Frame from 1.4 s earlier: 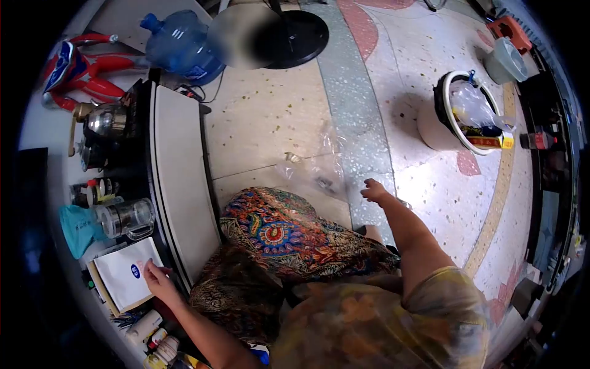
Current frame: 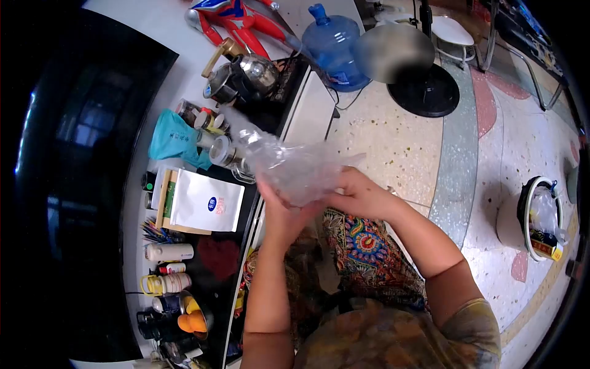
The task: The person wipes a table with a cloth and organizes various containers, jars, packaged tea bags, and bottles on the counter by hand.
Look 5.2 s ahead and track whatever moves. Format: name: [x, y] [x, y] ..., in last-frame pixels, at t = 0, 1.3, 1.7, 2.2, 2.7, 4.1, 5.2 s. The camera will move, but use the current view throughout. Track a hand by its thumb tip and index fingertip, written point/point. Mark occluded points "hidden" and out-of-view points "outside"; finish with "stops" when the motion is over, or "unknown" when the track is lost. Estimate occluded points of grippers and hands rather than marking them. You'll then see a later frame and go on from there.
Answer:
large clear plastic bag: [293, 166] [324, 184] [347, 177] [356, 177] [353, 175] [351, 219] [352, 215]
small translucent bag with pale pieces: hidden [397, 180] [284, 107] [215, 126] [221, 150] stops
stack of small teacups: [220, 121] [220, 121] [220, 121] [220, 121] [212, 128] [231, 114] [216, 112]
left hand: [320, 199]/[268, 162] [284, 205]/[279, 202] [289, 211]/[288, 202] [289, 215]/[287, 204] [285, 214]/[284, 202] [289, 223]/[293, 222] [292, 223]/[294, 221]
right hand: [320, 198]/[307, 192] [395, 173]/[398, 173] [287, 90]/[273, 94] [202, 114]/[200, 120] [204, 128]/[199, 133] [230, 126]/[233, 111] [237, 120]/[233, 114]

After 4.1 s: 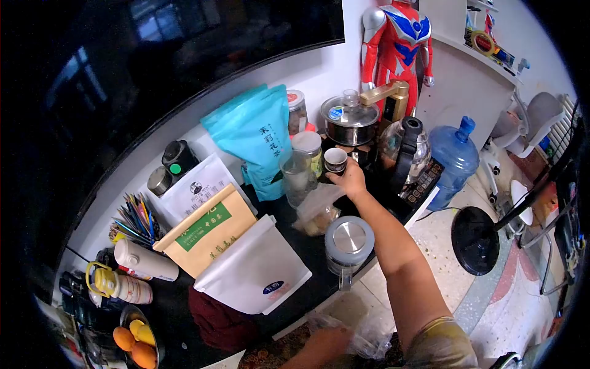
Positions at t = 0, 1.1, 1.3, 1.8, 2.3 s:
large clear plastic bag: [367, 335] [372, 333] [384, 322] [395, 294] [398, 306]
stack of small teacups: [336, 161] [327, 148] stops
left hand: [344, 341]/[343, 338] [349, 345]/[349, 341] [358, 343]/[359, 336] [381, 324]/[378, 298] [378, 329]/[383, 304]
right hand: [328, 176]/[340, 160] [341, 176]/[338, 164] [378, 202]/[370, 191] [405, 346]/[433, 303] [413, 319]/[415, 304]

